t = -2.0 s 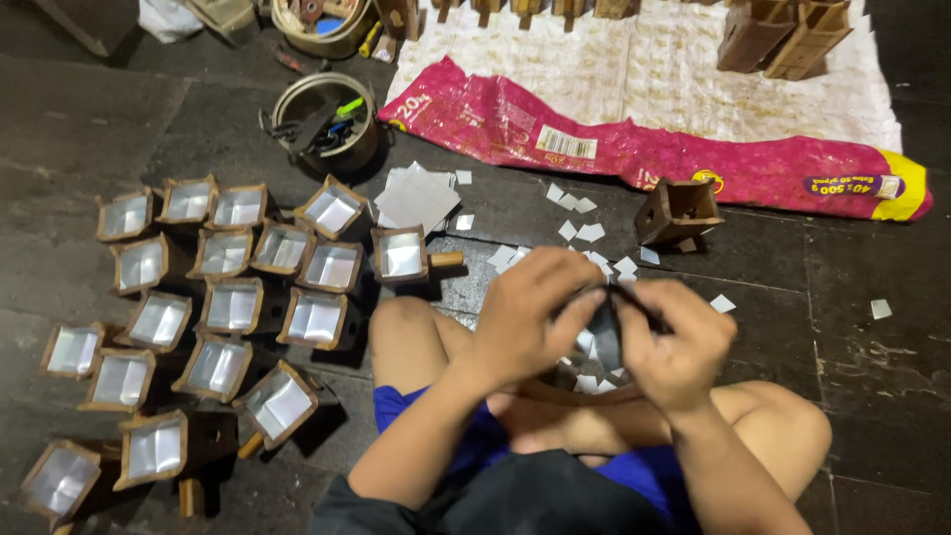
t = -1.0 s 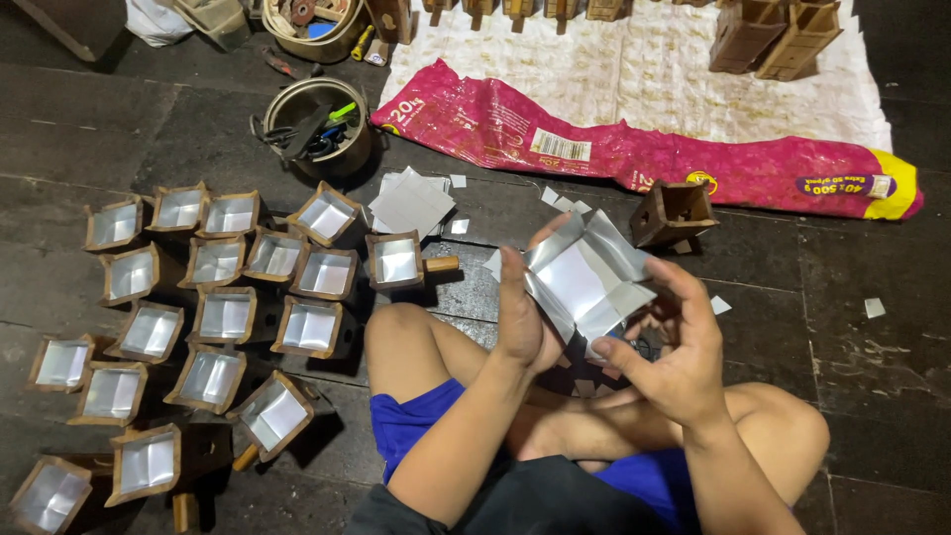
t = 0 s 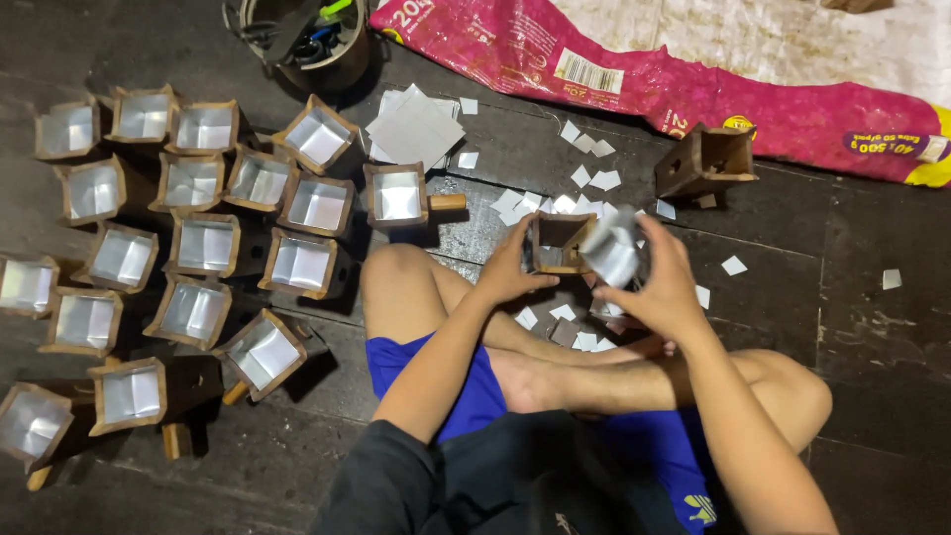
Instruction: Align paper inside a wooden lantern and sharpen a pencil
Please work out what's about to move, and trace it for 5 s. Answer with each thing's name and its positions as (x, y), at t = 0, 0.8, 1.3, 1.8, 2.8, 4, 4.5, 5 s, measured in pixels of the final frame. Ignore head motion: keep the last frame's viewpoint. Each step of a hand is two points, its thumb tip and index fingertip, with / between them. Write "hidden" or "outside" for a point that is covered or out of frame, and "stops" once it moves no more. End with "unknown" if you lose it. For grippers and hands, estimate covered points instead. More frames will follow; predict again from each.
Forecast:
folded silver paper liner: (614, 248) (644, 226) (569, 253) stops
left hand: (560, 284)/(533, 210) (553, 281)/(520, 214) (560, 301)/(541, 219) (554, 260)/(546, 218) (550, 269)/(544, 220) (551, 235)/(549, 224) (556, 237)/(553, 226) (554, 242)/(554, 214)
right hand: (597, 299)/(639, 220) (626, 274)/(685, 199) (583, 295)/(575, 217) (571, 294)/(578, 203) (568, 282)/(567, 222) (567, 286)/(567, 229) (573, 283)/(570, 229) (575, 281)/(574, 227)

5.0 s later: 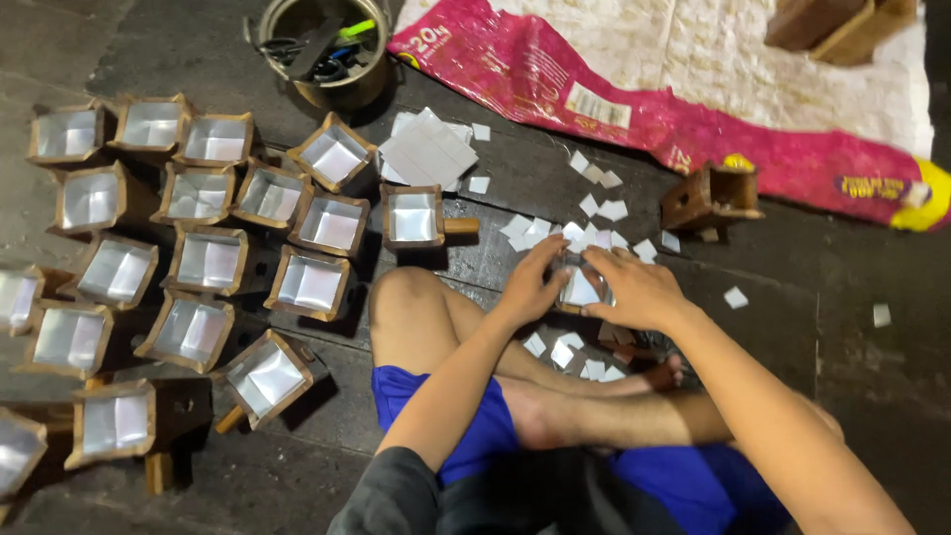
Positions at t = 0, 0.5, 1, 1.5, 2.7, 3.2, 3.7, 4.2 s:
left hand: (568, 269)/(569, 242) (585, 304)/(579, 251) (592, 314)/(585, 254) (593, 313)/(587, 256) stops
right hand: (589, 310)/(588, 255) (591, 305)/(622, 237) (614, 279)/(615, 270) (613, 282)/(608, 279) (604, 295)/(609, 283) (609, 297)/(610, 291) (619, 297)/(606, 295) (608, 275)/(610, 273)

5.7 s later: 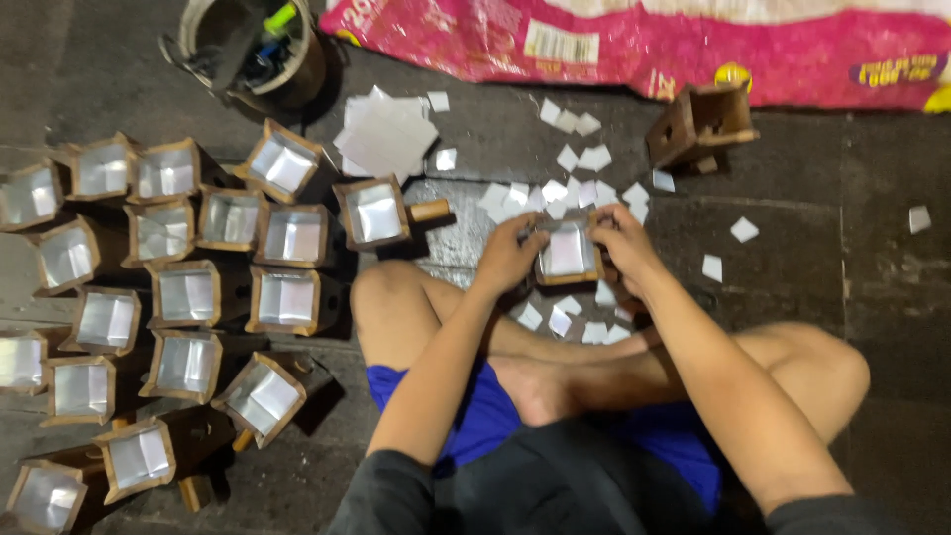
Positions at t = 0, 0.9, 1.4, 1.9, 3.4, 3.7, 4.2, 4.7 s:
left hand: (546, 234)/(544, 218) (566, 272)/(533, 220) (571, 291)/(565, 283) (546, 255)/(533, 223) (550, 249)/(534, 226) (552, 248)/(537, 226) (555, 248)/(537, 227) (568, 257)/(537, 223)
right hand: (586, 232)/(590, 220) (573, 267)/(599, 216) (575, 274)/(598, 225) (597, 240)/(595, 234) (588, 235)/(598, 237) (590, 235)/(599, 238) (595, 230)/(600, 233) (583, 268)/(599, 226)

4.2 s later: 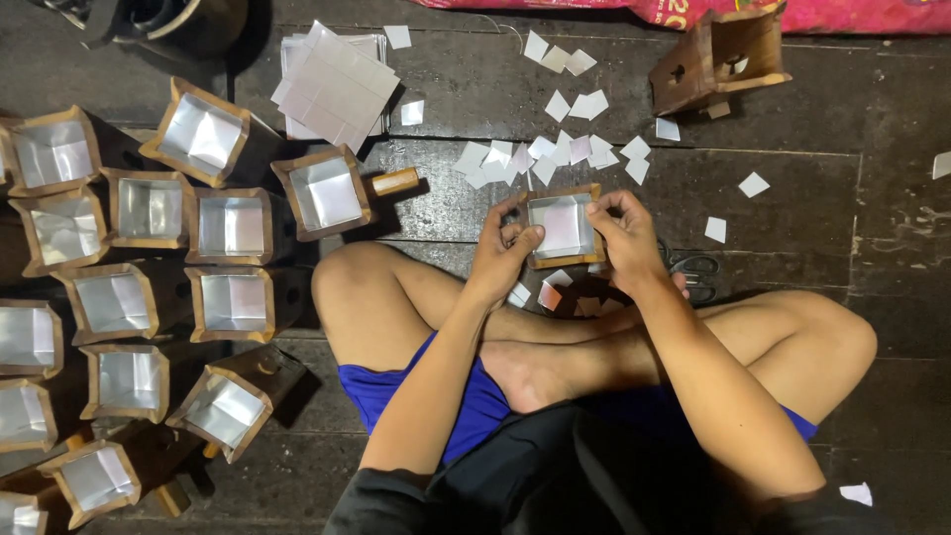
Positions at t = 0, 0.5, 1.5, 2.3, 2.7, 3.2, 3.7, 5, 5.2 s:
left hand: (542, 227)/(520, 199) (557, 241)/(520, 195) (544, 220)/(527, 199) (532, 217)/(520, 197) (535, 216)/(522, 197) (540, 218)/(521, 203) (542, 214)/(546, 200) (567, 200)/(558, 191) (553, 227)/(515, 196)
right hand: (587, 203)/(593, 206) (574, 250)/(592, 197) (583, 213)/(595, 197) (589, 196)/(592, 196) (567, 244)/(594, 196) (575, 250)/(596, 195) (570, 248)/(587, 188) (588, 208)/(586, 195) (584, 198)/(582, 197)

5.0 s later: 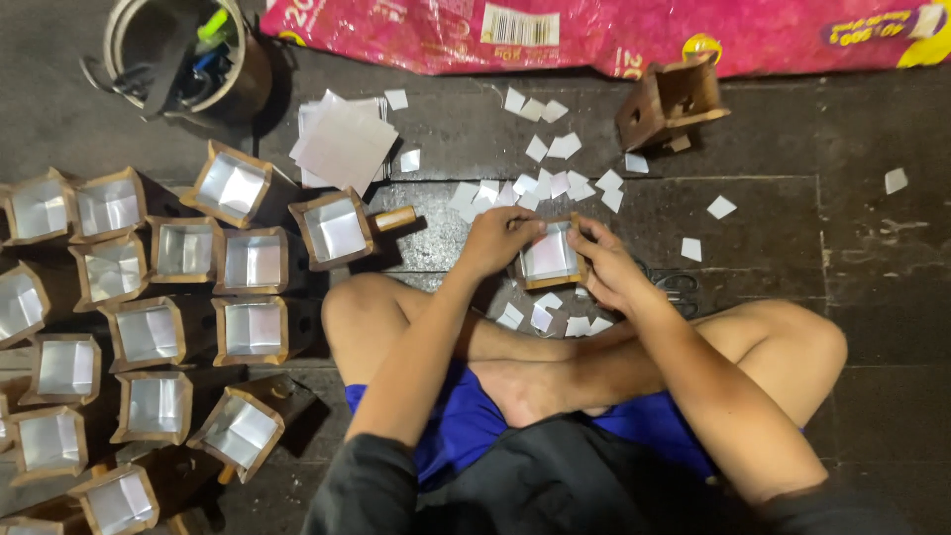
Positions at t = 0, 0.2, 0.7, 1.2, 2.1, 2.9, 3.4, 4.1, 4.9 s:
folded silver paper liner: (548, 253) (547, 250) (546, 250) (547, 250) (566, 208) (593, 206) (698, 213) (623, 175) (620, 230)
wooden lantern with emblem: (551, 259) (550, 256) (549, 255) (549, 256) (558, 253) (593, 286) (668, 277) (616, 251) (624, 303)
left hand: (546, 223)/(539, 218) (534, 246)/(501, 224) (527, 261)/(511, 234) (521, 243)/(521, 224) (551, 267)/(520, 208) (575, 293)/(534, 201) (709, 373)/(622, 265) (599, 244)/(538, 158) (553, 291)/(560, 198)
right hand: (566, 230)/(565, 220) (560, 221)/(560, 222) (549, 225)/(556, 229) (558, 267)/(567, 223) (596, 203)/(590, 204) (661, 287)/(673, 201) (790, 214)/(705, 174) (634, 342)/(686, 230) (580, 431)/(595, 350)

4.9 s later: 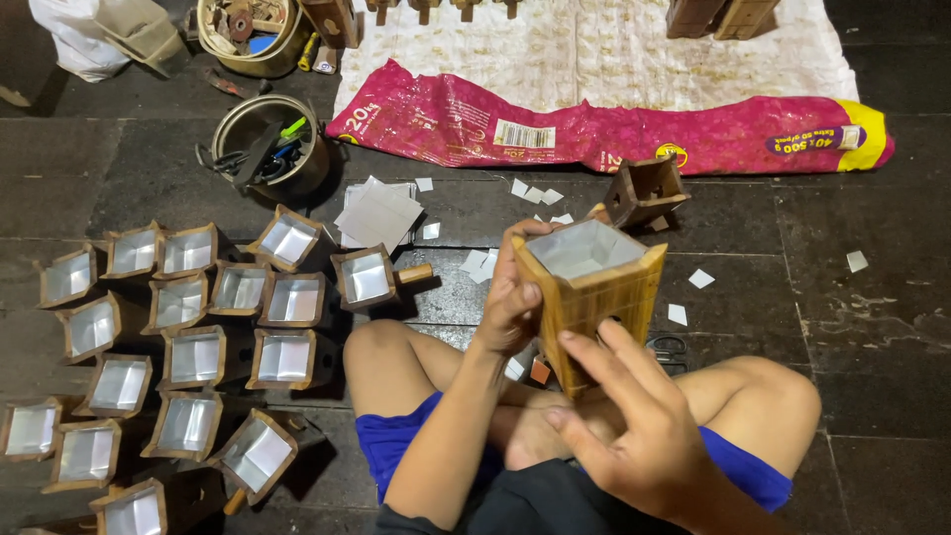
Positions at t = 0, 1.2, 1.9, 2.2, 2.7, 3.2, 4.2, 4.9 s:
folded silver paper liner: (585, 250) (633, 350) (667, 368) (680, 375) (668, 333) (645, 312) (553, 253) (539, 267)
wooden lantern with emblem: (591, 305) (624, 285) (668, 330) (628, 325) (622, 343) (630, 322) (559, 291) (553, 311)
left hand: (537, 291)/(545, 232) (596, 358)/(590, 300) (610, 411)/(637, 403) (589, 408)/(588, 325) (610, 394)/(602, 286) (624, 406)/(593, 272) (593, 364)/(472, 239) (545, 350)/(506, 272)
right hand: (561, 414)/(571, 342) (644, 332)/(683, 274) (706, 438)/(763, 359) (685, 384)/(674, 298) (692, 259)/(637, 235) (669, 274)/(607, 244) (591, 316)/(600, 244) (624, 272)/(602, 260)

